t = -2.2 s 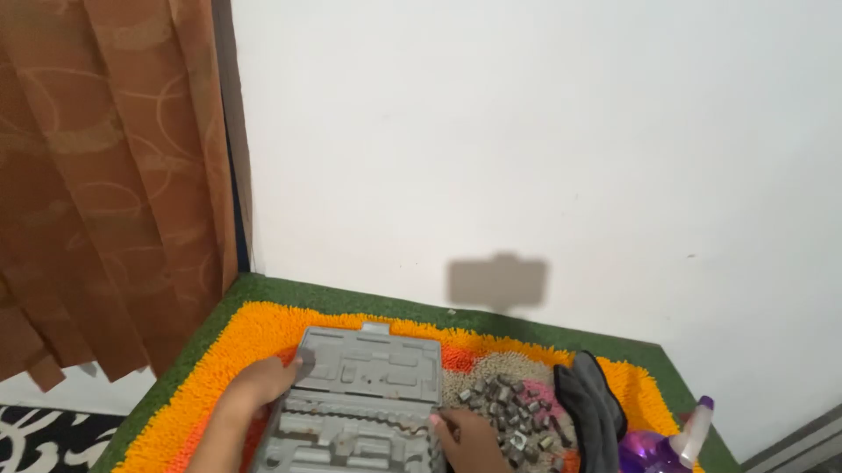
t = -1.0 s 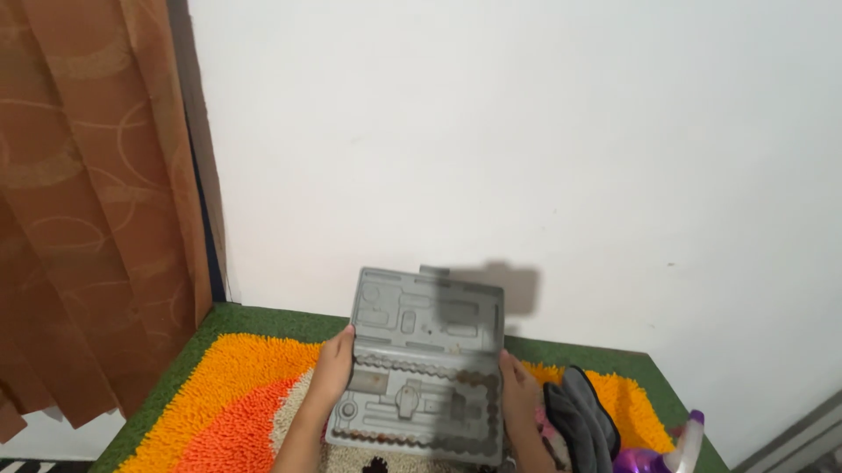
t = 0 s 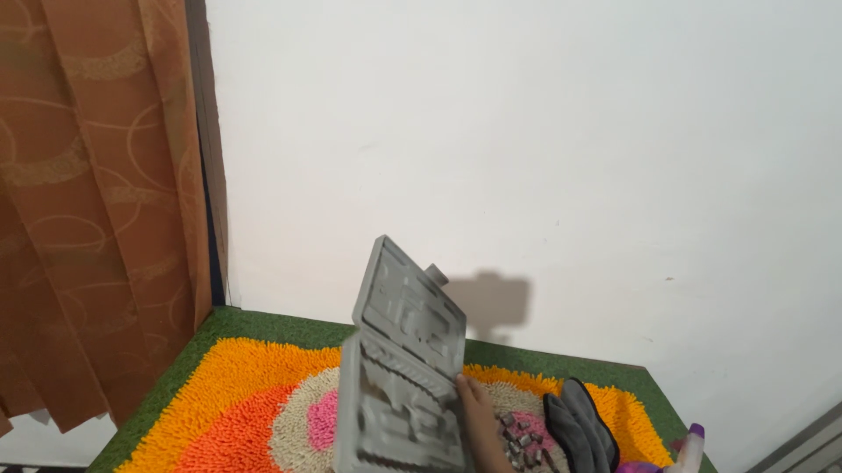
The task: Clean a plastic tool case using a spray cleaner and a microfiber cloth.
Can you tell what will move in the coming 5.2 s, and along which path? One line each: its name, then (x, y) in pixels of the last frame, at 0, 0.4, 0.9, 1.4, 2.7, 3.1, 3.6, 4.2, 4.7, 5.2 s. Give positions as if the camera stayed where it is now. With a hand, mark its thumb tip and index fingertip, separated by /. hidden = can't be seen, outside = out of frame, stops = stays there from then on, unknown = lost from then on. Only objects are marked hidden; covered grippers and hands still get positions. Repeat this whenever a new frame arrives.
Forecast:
gray plastic tool case: (403, 368) (428, 362) (465, 375) (440, 367) (410, 365) (413, 359) (417, 363) stops
purple spray bottle: (682, 459) (682, 459) (682, 459) (682, 459) hidden (580, 395) (387, 408) (391, 413) (396, 425) (410, 420)
left hand: (417, 423)/(436, 431) (422, 412)/(440, 423) (403, 338)/(390, 344) (390, 335)/(365, 328) (351, 342)/(339, 332) (352, 347)/(340, 334) (334, 340)/(343, 336) stops
right hand: (459, 380)/(452, 383) (451, 388)/(459, 360) (545, 351)/(520, 347) (509, 351)/(510, 334) unknown

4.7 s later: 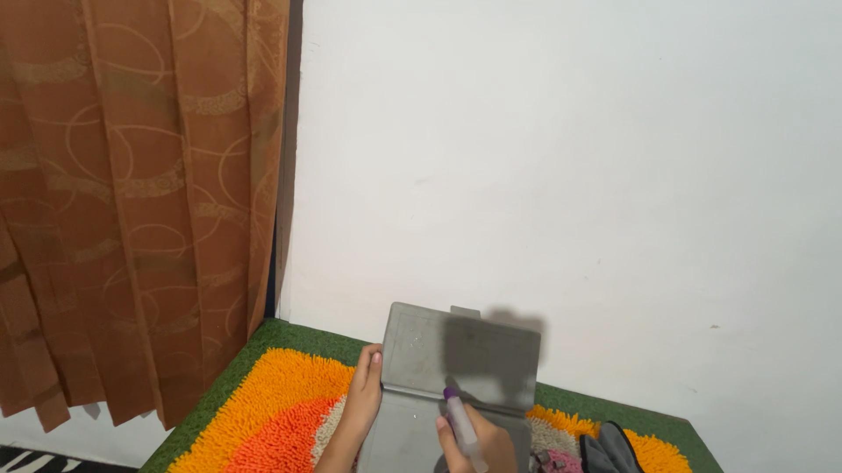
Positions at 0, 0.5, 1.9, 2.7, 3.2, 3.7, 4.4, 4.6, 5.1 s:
gray plastic tool case: (455, 392) (456, 389) (453, 387) (388, 325) (393, 326) (397, 328) (448, 390) stops
purple spray bottle: (460, 434) (467, 430) (556, 446) (499, 435) (444, 462) (522, 435) outside outside outside
left hand: (377, 354)/(387, 352) (377, 352)/(389, 353) (384, 349)/(383, 343) (307, 332)/(304, 324) (312, 333)/(311, 327) (315, 332)/(315, 326) (381, 345)/(382, 344) (384, 349)/(385, 348) (384, 347)/(385, 340)
right hand: (442, 422)/(449, 398) (450, 427)/(456, 401) (537, 437)/(540, 425) (478, 426)/(488, 406) (425, 463)/(428, 442) (495, 426)/(510, 408) outside outside (630, 420)/(645, 408)

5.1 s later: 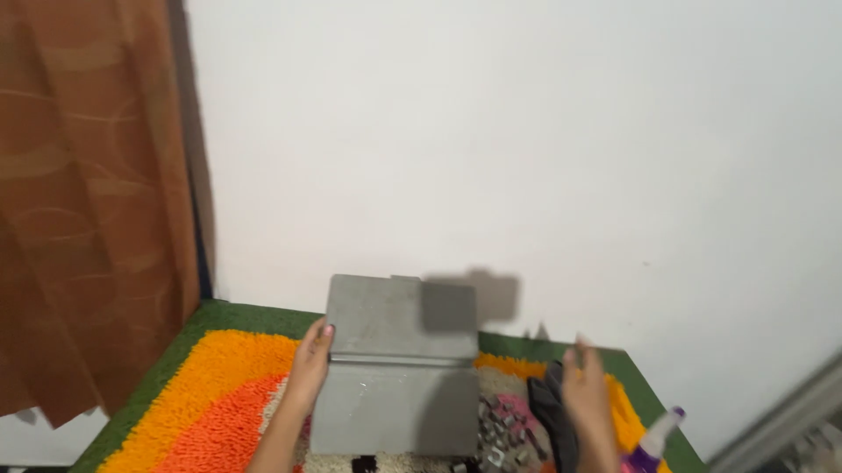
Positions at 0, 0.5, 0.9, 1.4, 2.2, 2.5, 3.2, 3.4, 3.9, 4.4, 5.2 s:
gray plastic tool case: (400, 363) (400, 363) (400, 361) (400, 351) (381, 347) (409, 331) (394, 347) (383, 355) (407, 342) (402, 355) (406, 361)
gray and yellow microfiber cloth: (553, 414) (546, 392) (548, 369) (434, 384) (417, 354) (390, 359) (409, 381) (405, 372) (369, 370) (392, 398) (404, 399)
left hand: (328, 326)/(330, 319) (328, 328)/(333, 326) (330, 331)/(333, 326) (324, 328)/(329, 317) (326, 327)/(330, 316) (327, 329)/(336, 313) (323, 335)/(329, 322) (322, 335)/(329, 323) (316, 337)/(334, 332) (296, 331)/(333, 321) (328, 328)/(337, 320)
right hand: (571, 357)/(584, 344) (561, 382)/(588, 390) (606, 338)/(599, 328) (375, 366)/(380, 330) (387, 318)/(415, 289) (372, 328)/(376, 292) (443, 339)/(444, 307) (420, 332)/(417, 311) (300, 351)/(308, 305) (323, 404)/(328, 362) (338, 401)/(343, 362)

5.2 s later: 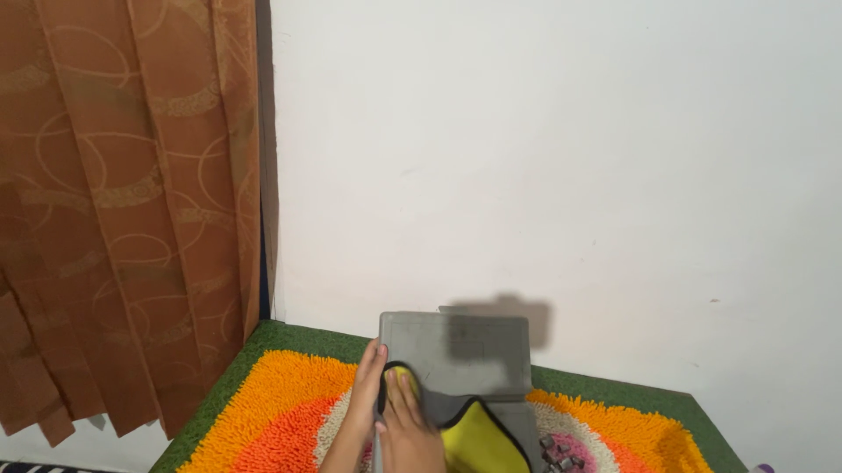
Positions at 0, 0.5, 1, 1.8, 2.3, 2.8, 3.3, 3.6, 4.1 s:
gray plastic tool case: (455, 386) (447, 398) (430, 354) (413, 355) (418, 354) (413, 356) (407, 362) (403, 372) (403, 387)
gray and yellow microfiber cloth: (463, 428) (513, 417) (461, 417) (460, 409) (445, 422) (445, 432) (444, 426) (443, 418) (441, 406)
left hand: (382, 347)/(389, 338) (385, 346)/(393, 344) (352, 337)/(364, 335) (347, 325)/(356, 323) (345, 326)/(359, 329) (341, 328)/(353, 331) (343, 330)/(355, 337) (341, 359)/(355, 359) (352, 366)/(374, 373)
right hand: (389, 421)/(395, 382) (475, 382)/(499, 352) (390, 415)/(399, 379) (414, 403)/(418, 376) (420, 400)/(418, 375) (400, 412)/(405, 379) (469, 378)/(474, 355) (470, 374)/(477, 350) (414, 407)/(422, 367)

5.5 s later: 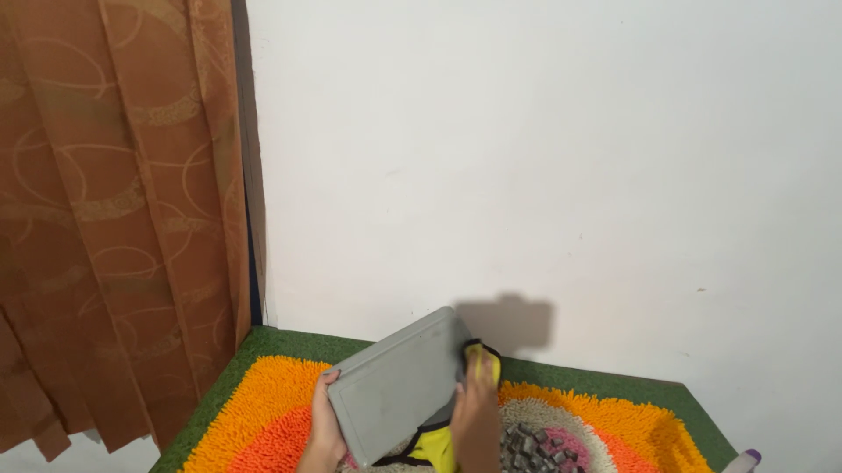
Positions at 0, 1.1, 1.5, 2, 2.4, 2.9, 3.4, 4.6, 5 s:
gray plastic tool case: (401, 386) (413, 403) (421, 391) (401, 385) (416, 385) (409, 403) (410, 407) (430, 399) (390, 363)
gray and yellow microfiber cloth: (447, 427) (456, 399) (426, 407) (450, 395) (406, 417) (444, 399) (444, 392) (406, 418) (414, 418)
left hand: (330, 372)/(362, 371) (359, 384)/(385, 390) (344, 382)/(375, 382) (327, 377)/(354, 376) (337, 383)/(369, 382) (351, 383)/(377, 390) (352, 387)/(376, 394) (353, 390)/(377, 387) (308, 378)/(337, 367)
right hand: (450, 387)/(465, 354) (432, 397)/(442, 363) (393, 425)/(390, 381) (429, 405)/(443, 369) (389, 435)/(382, 391) (426, 401)/(436, 364) (420, 403)/(429, 371) (391, 435)/(382, 398) (385, 453)/(382, 413)

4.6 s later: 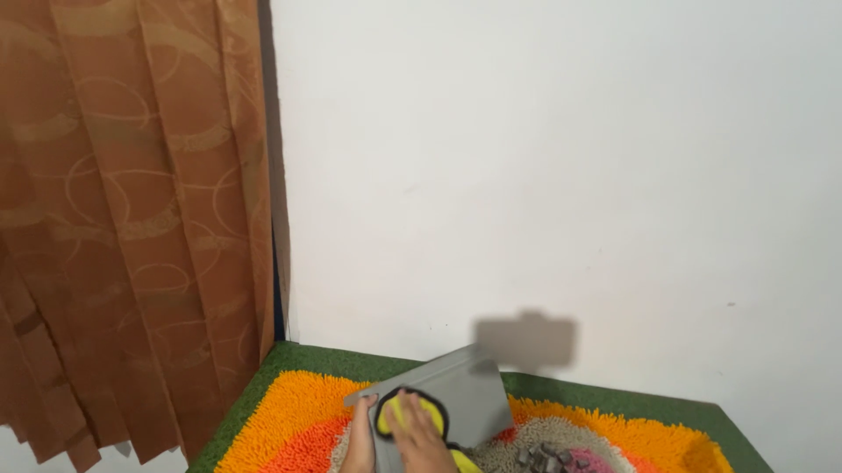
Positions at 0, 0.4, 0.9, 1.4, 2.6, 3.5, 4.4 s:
gray plastic tool case: (441, 405) (400, 369) (430, 404) (429, 412) (443, 402) (440, 397) (475, 325)
gray and yellow microfiber cloth: (417, 423) (424, 423) (522, 426) (437, 408) (438, 432) (461, 447) (495, 400)
left hand: (365, 396)/(389, 393) (321, 383)/(349, 373) (351, 384)/(381, 389) (365, 391)/(390, 393) (396, 371)/(424, 380) (395, 387)/(415, 381) (412, 323)/(426, 324)
right hand: (402, 440)/(393, 403) (396, 457)/(392, 417) (534, 428)/(550, 403) (428, 423)/(412, 389) (409, 462)/(399, 430) outside/(433, 445) (521, 374)/(522, 342)

